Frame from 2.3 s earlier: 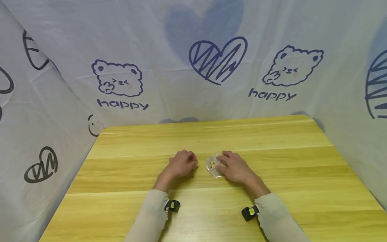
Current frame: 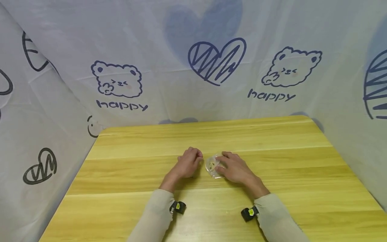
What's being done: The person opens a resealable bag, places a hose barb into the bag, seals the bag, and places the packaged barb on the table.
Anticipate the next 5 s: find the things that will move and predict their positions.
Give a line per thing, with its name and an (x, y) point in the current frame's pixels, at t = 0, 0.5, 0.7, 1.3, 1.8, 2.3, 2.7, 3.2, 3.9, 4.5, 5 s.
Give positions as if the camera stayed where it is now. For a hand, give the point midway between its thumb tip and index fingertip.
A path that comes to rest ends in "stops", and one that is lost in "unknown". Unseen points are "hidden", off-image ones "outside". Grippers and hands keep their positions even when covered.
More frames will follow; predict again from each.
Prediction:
left hand: (200, 155) (209, 157) (211, 157) (207, 155) (197, 160) (189, 169) (188, 171) (189, 171) (194, 163) (204, 160) (211, 160)

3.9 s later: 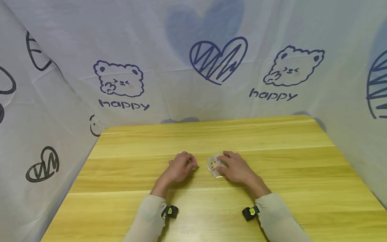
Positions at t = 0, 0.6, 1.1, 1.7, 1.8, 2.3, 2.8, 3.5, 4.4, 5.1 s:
small metal hose barb: hidden hidden hidden hidden hidden hidden hidden (187, 172) (191, 167) (202, 160)
left hand: (195, 162) (205, 159) (212, 159) (203, 156) (201, 156) (195, 165) (191, 168) (186, 170) (189, 164) (200, 157)

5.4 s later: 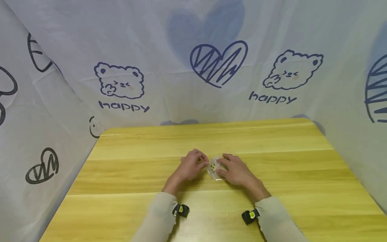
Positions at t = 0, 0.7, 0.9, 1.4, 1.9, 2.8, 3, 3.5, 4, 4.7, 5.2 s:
small metal hose barb: hidden hidden hidden hidden hidden (193, 173) (193, 173) (201, 168) (210, 163) hidden hidden
left hand: (206, 161) (212, 162) (211, 160) (203, 156) (196, 163) (193, 171) (192, 171) (197, 164) (207, 161) (211, 162) (205, 158)

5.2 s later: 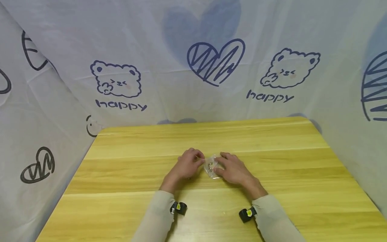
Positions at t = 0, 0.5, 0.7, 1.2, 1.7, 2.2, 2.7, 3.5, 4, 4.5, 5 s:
small metal hose barb: hidden hidden hidden (196, 168) (196, 168) (199, 165) (204, 162) hidden hidden hidden hidden
left hand: (202, 157) (196, 161) (195, 164) (195, 167) (195, 165) (197, 161) (203, 159) (209, 160) (201, 159) (194, 166) (190, 176)

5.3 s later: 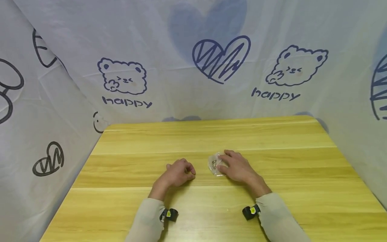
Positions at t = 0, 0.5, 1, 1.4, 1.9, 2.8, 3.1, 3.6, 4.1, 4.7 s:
small metal hose barb: (195, 175) (198, 169) (203, 162) (211, 161) hidden hidden hidden hidden hidden hidden
left hand: (193, 173) (196, 166) (201, 160) (210, 159) (213, 158) (211, 156) (210, 157) (210, 164) (210, 164) (207, 156)
right hand: (216, 159) (216, 158) (216, 159) (216, 159) (217, 159) (217, 158) (218, 159) (219, 159) (220, 163) (222, 167)

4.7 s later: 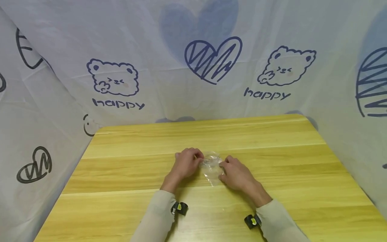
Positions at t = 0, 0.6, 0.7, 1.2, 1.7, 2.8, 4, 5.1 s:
clear resealable bag: (212, 168) (212, 164) (212, 163) (211, 158) (209, 154) (208, 155) (213, 143) (212, 151)
left hand: (202, 157) (202, 152) (202, 151) (200, 146) (195, 139) (198, 140) (204, 150) (198, 138)
right hand: (217, 168) (218, 165) (219, 165) (218, 163) (220, 164) (216, 148) (224, 130) (221, 137)

